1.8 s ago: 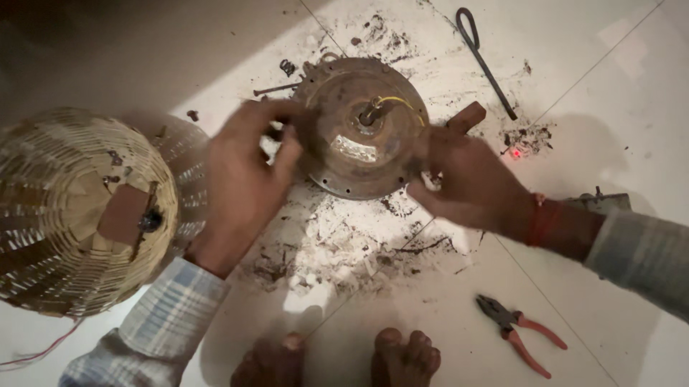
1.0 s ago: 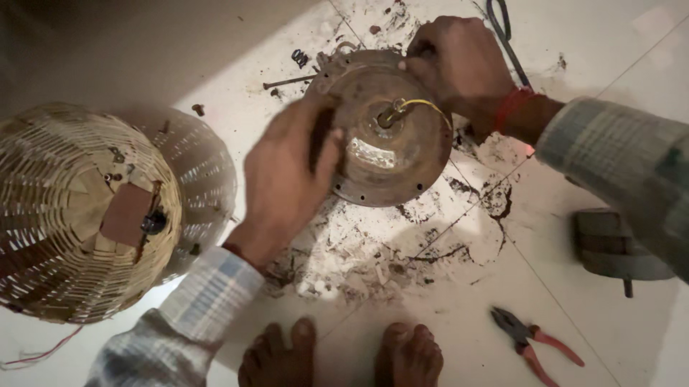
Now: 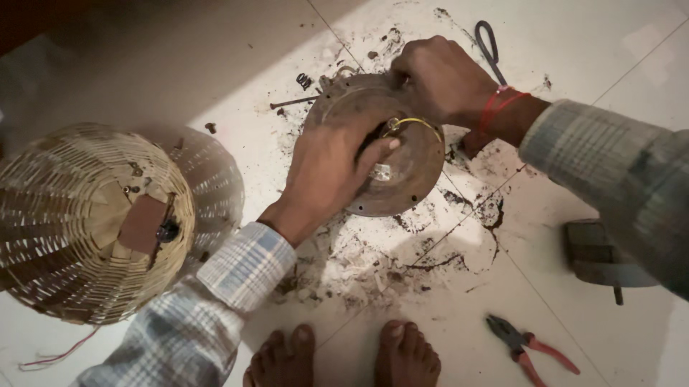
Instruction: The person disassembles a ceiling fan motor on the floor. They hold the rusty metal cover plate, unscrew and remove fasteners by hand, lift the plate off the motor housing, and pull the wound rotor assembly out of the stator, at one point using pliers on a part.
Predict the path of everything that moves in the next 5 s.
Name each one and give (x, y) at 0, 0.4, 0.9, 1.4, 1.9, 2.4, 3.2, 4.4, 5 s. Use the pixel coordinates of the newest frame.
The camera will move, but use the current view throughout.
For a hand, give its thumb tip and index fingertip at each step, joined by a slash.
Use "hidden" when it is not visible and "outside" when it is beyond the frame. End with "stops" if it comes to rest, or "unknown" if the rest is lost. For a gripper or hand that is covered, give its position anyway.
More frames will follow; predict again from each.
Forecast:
rusty round metal cover plate: (372, 144) (372, 141) (367, 139) (370, 139) (370, 135) (372, 134) (392, 131) (464, 46) (442, 55)
left hand: (388, 142)/(395, 111) (390, 138)/(388, 114) (382, 136)/(385, 112) (371, 126)/(323, 124) (395, 133)/(326, 104) (394, 131)/(327, 102) (396, 98)/(329, 68) (395, 138)/(401, 105) (398, 130)/(392, 109)
right hand: (399, 94)/(395, 83) (403, 100)/(399, 87) (442, 110)/(441, 118) (393, 84)/(387, 107) (391, 107)/(400, 127) (387, 115)/(427, 136) (423, 113)/(409, 114) (449, 102)/(459, 70) (463, 122)/(452, 76)

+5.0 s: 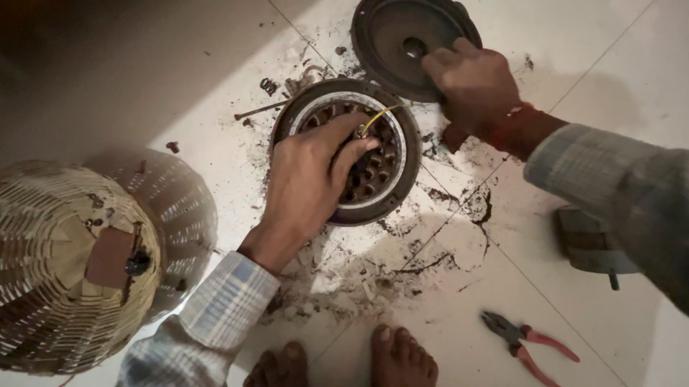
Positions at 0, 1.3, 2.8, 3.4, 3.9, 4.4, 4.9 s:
bowl-shaped metal motor housing: (347, 152) (345, 160) (346, 181) (337, 215) (304, 222) (322, 205) (324, 197)
wound rotor assembly with shaft: (351, 154) (341, 164) (341, 183) (337, 210) (314, 210) hidden hidden
left hand: (369, 140)/(361, 116) (281, 128)/(280, 130) (292, 131)/(286, 127) (242, 138)/(291, 140) (236, 162)/(289, 149) (222, 170)/(272, 147) (232, 184)/(277, 165)
right hand: (444, 116)/(427, 68) (344, 168)/(378, 138) (353, 181)/(403, 167) (382, 340)/(389, 313) (379, 344)/(386, 315) (381, 331)/(387, 314) (398, 140)/(361, 154)

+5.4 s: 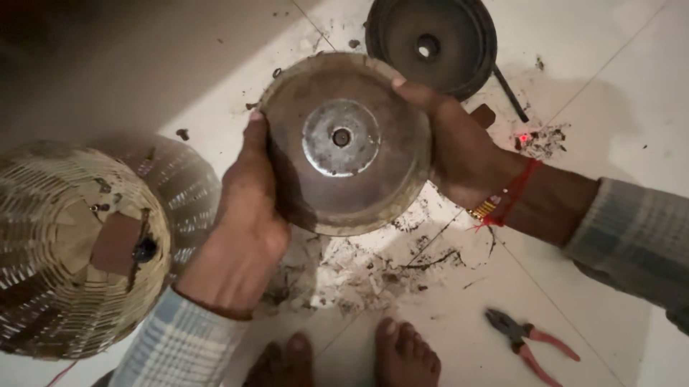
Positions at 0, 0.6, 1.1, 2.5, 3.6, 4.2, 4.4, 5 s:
bowl-shaped metal motor housing: (344, 143) (341, 144) (340, 142) (330, 144) (336, 143) (346, 142) stops
left hand: (253, 115)/(287, 127) (254, 109)/(282, 128) (255, 108)/(274, 140) (249, 133)/(259, 152) (258, 132)/(268, 151) (269, 121)/(279, 143) (271, 119)/(278, 141) (259, 121)/(276, 145)
right hand: (405, 90)/(372, 97) (397, 80)/(360, 90) (395, 85)/(363, 93) (378, 86)/(348, 93) (387, 88)/(362, 95) (411, 86)/(387, 97) (403, 84)/(370, 91) (417, 92)/(382, 99)

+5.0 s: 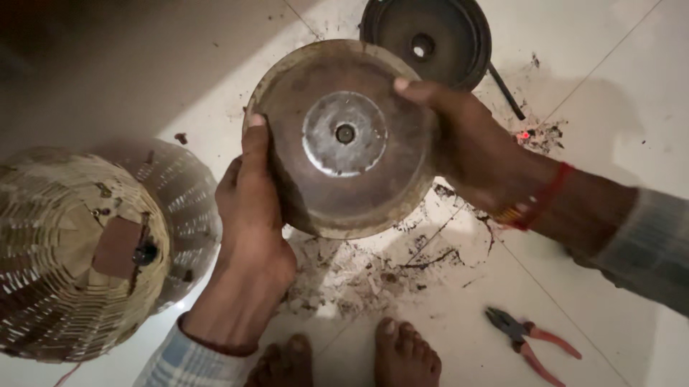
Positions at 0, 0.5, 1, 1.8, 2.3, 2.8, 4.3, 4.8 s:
bowl-shaped metal motor housing: (341, 139) (300, 144) (326, 160) (331, 160) (325, 161) (338, 164) (351, 164) (350, 165)
wound rotor assembly with shaft: hidden (322, 86) (317, 150) (327, 156) (325, 158) (321, 149) (338, 147) (338, 146)
left hand: (252, 120)/(271, 144) (193, 145)/(264, 126) (234, 132)/(267, 128) (256, 139)/(259, 123) (266, 163)/(241, 142) (296, 93)/(291, 95) (308, 90)/(302, 88) (304, 96)/(307, 84)
right hand: (406, 86)/(374, 96) (339, 192)/(340, 136) (378, 218)/(366, 211) (385, 220)/(371, 211) (331, 165)/(345, 119) (305, 102)/(321, 141) (309, 100)/(327, 140) (304, 93)/(319, 131)

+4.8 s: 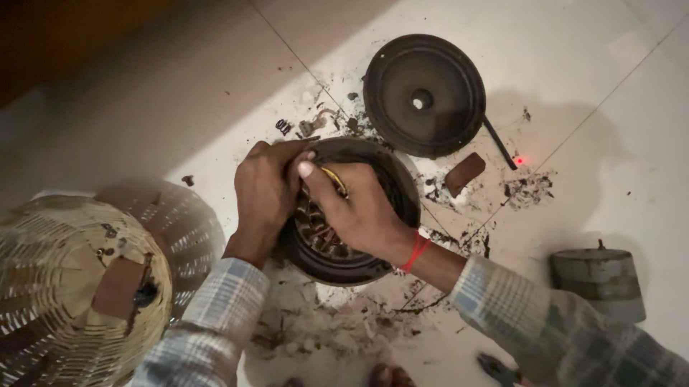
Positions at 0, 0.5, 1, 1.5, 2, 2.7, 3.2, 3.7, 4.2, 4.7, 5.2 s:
bowl-shaped metal motor housing: (348, 211) (351, 212) (341, 217) (341, 217) (341, 217) (341, 217) (341, 217) (336, 221) (331, 227) stops
wound rotor assembly with shaft: (337, 214) (340, 213) (351, 217) (348, 225) (351, 239) (355, 243) (355, 240) (361, 236) (360, 247) (364, 244) (353, 238)
red-handled pliers: (504, 374) (504, 374) (504, 374) (504, 374) (492, 301) (534, 305) (478, 252) (495, 255) (451, 280) (483, 255) (452, 275)
left hand: (306, 155)/(309, 143) (312, 149)/(313, 136) (368, 204)/(352, 182) (377, 172)/(381, 187) (381, 182)/(380, 194) (388, 185)/(383, 207) (395, 183)/(383, 210) (362, 160)/(360, 213) (350, 166)/(344, 230) (350, 161)/(343, 225) (357, 167)/(333, 219)
right hand: (307, 168)/(319, 196) (298, 190)/(332, 206) (440, 173)/(439, 172) (478, 384)/(492, 322) (502, 247)/(474, 238) (505, 294)/(463, 252) (456, 286)/(470, 224) (474, 289)/(499, 249) (448, 311)/(464, 269) (473, 300)/(499, 278) (447, 305)/(466, 270)

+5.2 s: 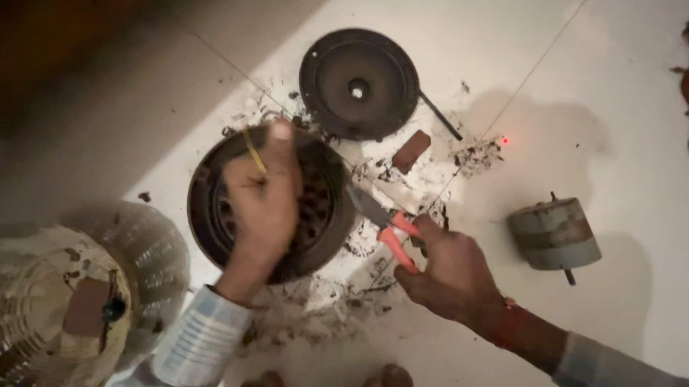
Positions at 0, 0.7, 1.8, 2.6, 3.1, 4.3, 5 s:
wound rotor assembly with shaft: (278, 200) (245, 195) (284, 211) (232, 278) (224, 262) (224, 236) (231, 273)
red-handled pliers: (391, 228) (420, 197) (381, 192) stops
left hand: (263, 129)/(260, 186) (150, 90)/(197, 171) (142, 167)/(170, 198) (84, 248)/(99, 282) (58, 241)/(81, 270) (53, 215)/(81, 248) (34, 238)/(77, 279)
right hand: (396, 260)/(410, 225) (420, 238)/(440, 211) (295, 233)/(309, 165) (294, 237)/(298, 199) (237, 133)/(239, 117) (280, 225)/(265, 193) (259, 283)/(243, 258)

